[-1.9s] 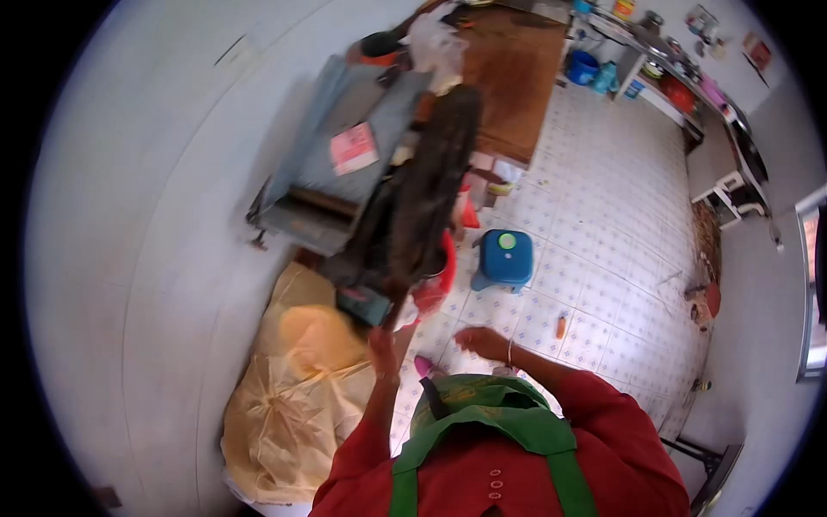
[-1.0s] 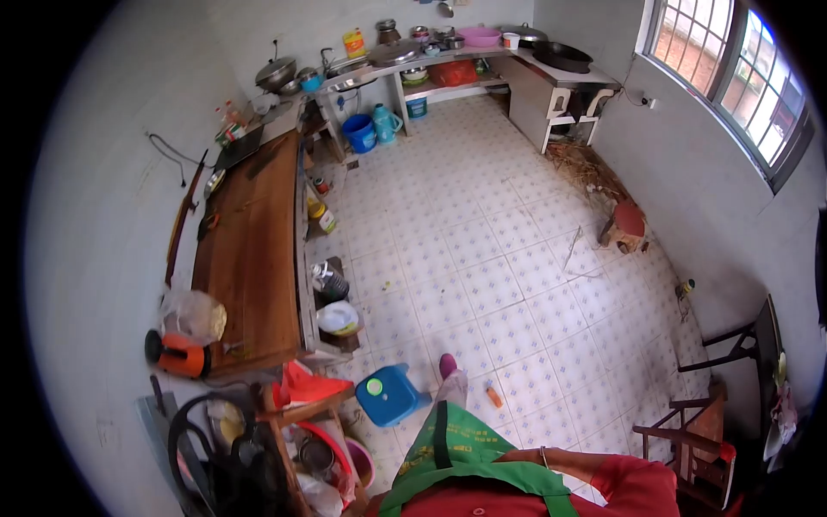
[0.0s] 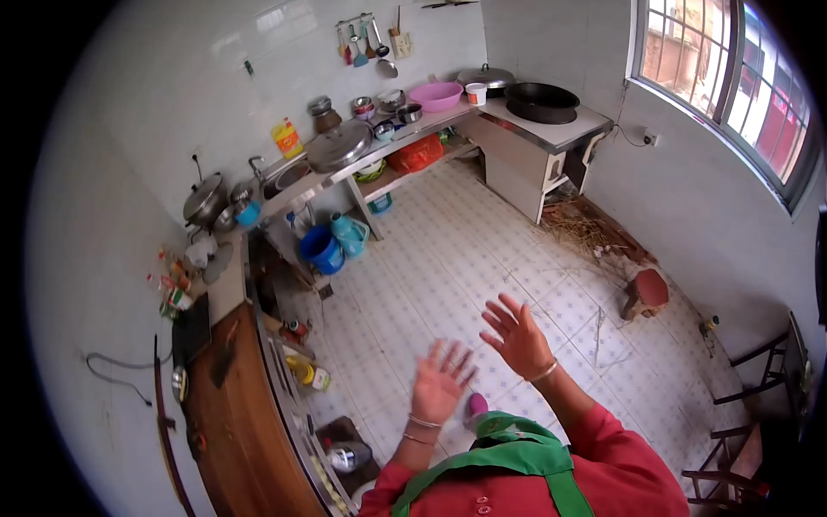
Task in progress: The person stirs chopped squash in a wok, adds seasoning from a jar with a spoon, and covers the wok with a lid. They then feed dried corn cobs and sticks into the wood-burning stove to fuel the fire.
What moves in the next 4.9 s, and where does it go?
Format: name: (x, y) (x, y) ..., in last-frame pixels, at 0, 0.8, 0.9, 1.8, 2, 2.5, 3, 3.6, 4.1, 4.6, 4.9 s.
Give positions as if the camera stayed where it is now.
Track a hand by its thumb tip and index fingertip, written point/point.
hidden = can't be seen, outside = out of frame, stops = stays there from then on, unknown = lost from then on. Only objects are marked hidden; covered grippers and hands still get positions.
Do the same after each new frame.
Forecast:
metal spatula: hidden hidden hidden (522, 87) (528, 96) (544, 94) (532, 100) (527, 97) (536, 101) (538, 102) (544, 106)
left hand: (423, 356)/(444, 339) (389, 133)/(400, 127) (406, 121)/(416, 116) (495, 78)/(502, 81) (508, 79)/(511, 82) (520, 87)/(518, 85) stops
right hand: (526, 304)/(499, 297) (450, 115)/(442, 117) (462, 106)/(455, 107) (525, 88)/(526, 90) (530, 98)/(535, 97) (543, 96)/(545, 97) (537, 99)/(537, 103) (527, 100)/(527, 101) (536, 103)/(537, 105) (540, 102)/(540, 105) (547, 105)/(547, 109)

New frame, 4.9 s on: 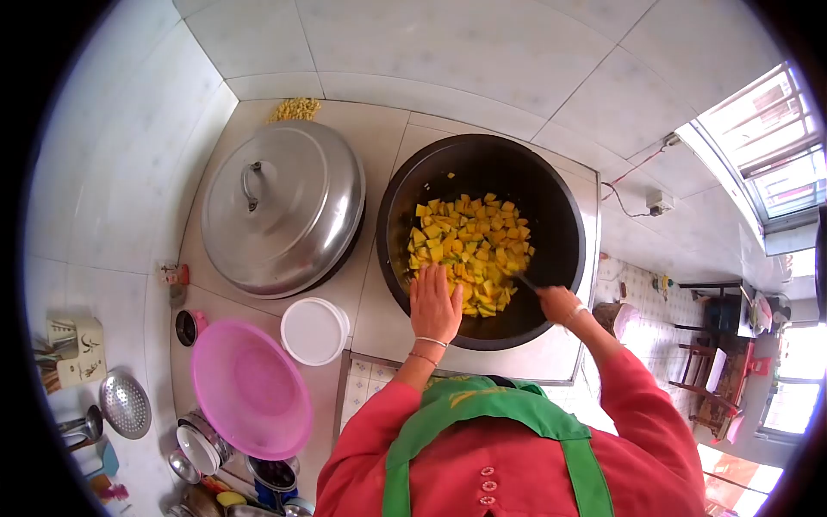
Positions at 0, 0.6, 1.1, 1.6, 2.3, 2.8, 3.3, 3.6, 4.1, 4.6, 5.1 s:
metal spatula: (518, 275) (521, 264) (494, 235) (481, 277) (479, 229) (503, 262) (525, 263) (527, 268) (514, 246) (485, 242) (445, 262)
chopped yellow squash: (470, 249) (466, 245) (464, 234) (467, 246) (468, 243) (472, 248) (464, 245) (462, 246) (459, 243) (460, 234) (466, 241)
right hand: (546, 299)/(538, 294) (538, 285)/(533, 276) (512, 255)/(509, 248) (511, 302)/(501, 293) (489, 257)/(485, 244) (529, 283)/(522, 279) (546, 284)/(542, 279) (557, 295)/(550, 288) (538, 267)/(530, 258) (511, 262)/(507, 259) (470, 285)/(463, 275)

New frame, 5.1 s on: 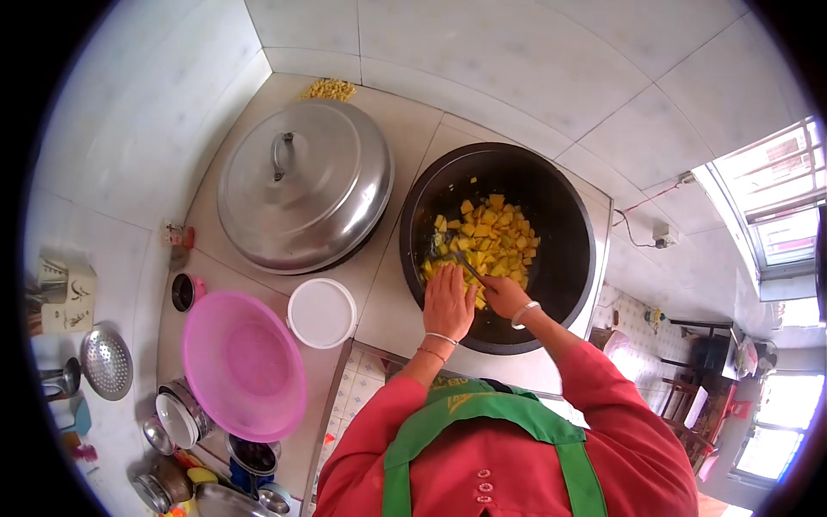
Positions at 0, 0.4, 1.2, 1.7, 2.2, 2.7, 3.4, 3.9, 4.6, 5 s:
metal spatula: (464, 262) (496, 254) (513, 307) (537, 197) (475, 252) (502, 213) (516, 257) (516, 306) (504, 245) (508, 271)
right hand: (485, 288)/(479, 278) (518, 277)/(514, 270) (535, 329)/(530, 320) (549, 224)/(546, 216) (512, 271)/(501, 263) (523, 240)/(518, 232) (537, 278)/(535, 277) (535, 322)/(529, 315) (518, 267)/(515, 259) (520, 293)/(516, 282)

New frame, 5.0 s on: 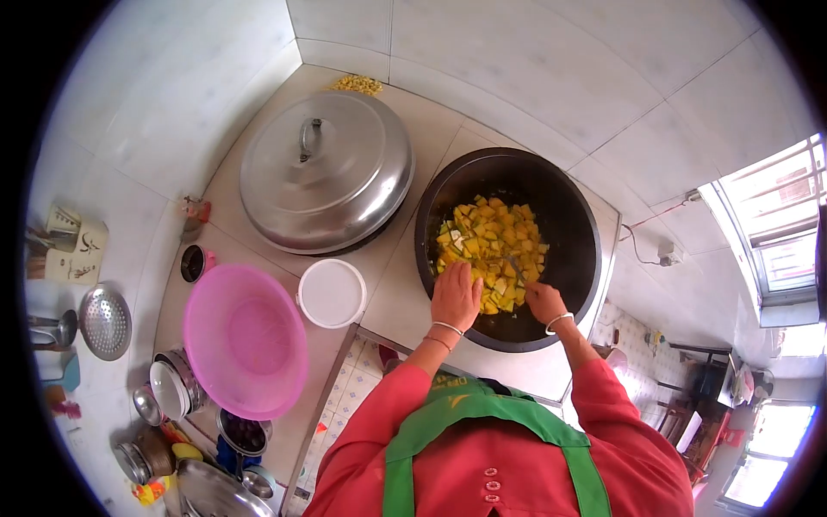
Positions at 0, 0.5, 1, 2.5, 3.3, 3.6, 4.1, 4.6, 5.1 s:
metal spatula: (517, 269) (508, 284) (506, 307) (502, 342) stops
left hand: (479, 279)/(466, 263) (480, 281)/(470, 267) (479, 287)/(468, 269) (326, 474)/(327, 469) outside outside outside outside outside
right hand: (526, 292)/(523, 281) (521, 306)/(517, 300) (514, 309)/(522, 288) (336, 465)/(342, 469) outside outside outside outside outside

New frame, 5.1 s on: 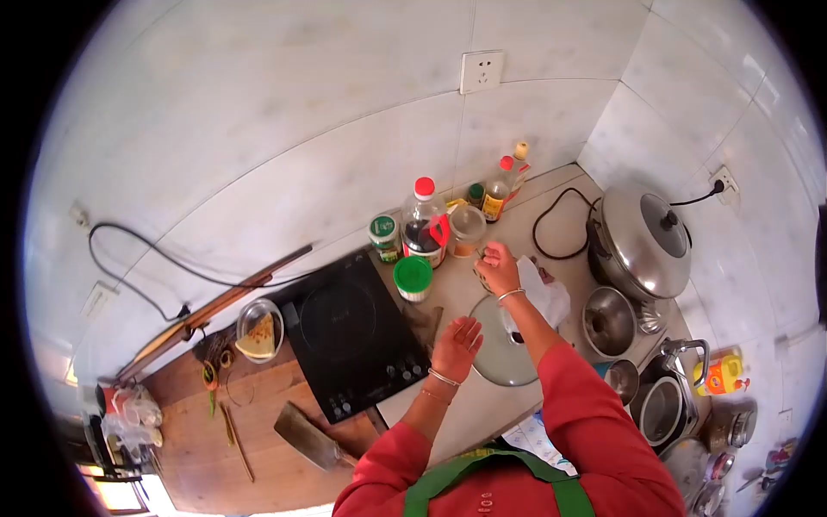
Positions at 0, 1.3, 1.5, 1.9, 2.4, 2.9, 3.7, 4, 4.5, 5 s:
clear seasoning jar: (465, 231) (527, 359) (579, 450) outside hidden hidden hidden hidden hidden hidden
clear round jar lid: (467, 222) (557, 359) (606, 463) outside hidden hidden hidden hidden hidden hidden
left hand: (454, 323)/(465, 320) (510, 341)/(534, 329) (585, 400)/(596, 380) outside unknown
right hand: (475, 263)/(488, 244) (552, 391)/(585, 338) (612, 442)/(654, 410) outside unknown

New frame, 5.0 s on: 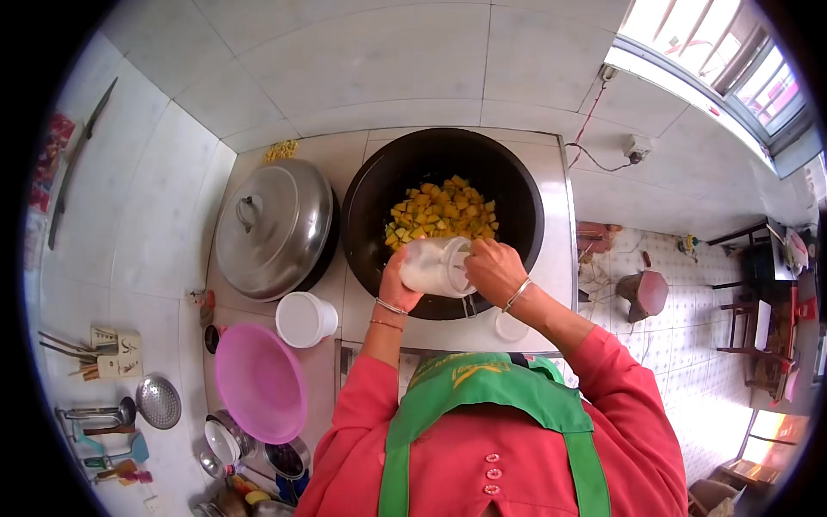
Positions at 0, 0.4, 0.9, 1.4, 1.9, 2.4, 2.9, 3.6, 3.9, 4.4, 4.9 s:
clear seasoning jar: (435, 266) (424, 262) (415, 257) (400, 244) (358, 243) (347, 254) (359, 251) (384, 246) (382, 247) (438, 252) (479, 273)
small seasoning spoon: (461, 265) (447, 249) (446, 244) (435, 207) (466, 152) (432, 157) (478, 156) (442, 150) (430, 166) (453, 249) (492, 273)
left hand: (403, 246)/(424, 238) (388, 245)/(413, 237) (376, 246)/(404, 237) (358, 242)/(390, 230) (316, 252)/(346, 231) (307, 267)/(333, 244) (317, 262)/(346, 240) (342, 254)/(373, 237) (339, 257)/(371, 238) (392, 250)/(425, 237) (436, 263)/(465, 255)
right hand: (472, 273)/(478, 268) (460, 252)/(461, 248) (466, 236)/(464, 242) (469, 200)/(465, 207) (490, 151)/(490, 151) (458, 152)/(458, 152) (503, 153)/(502, 151) (467, 148)/(467, 149) (462, 160)/(459, 162) (491, 247)/(491, 234) (509, 341)/(504, 308)

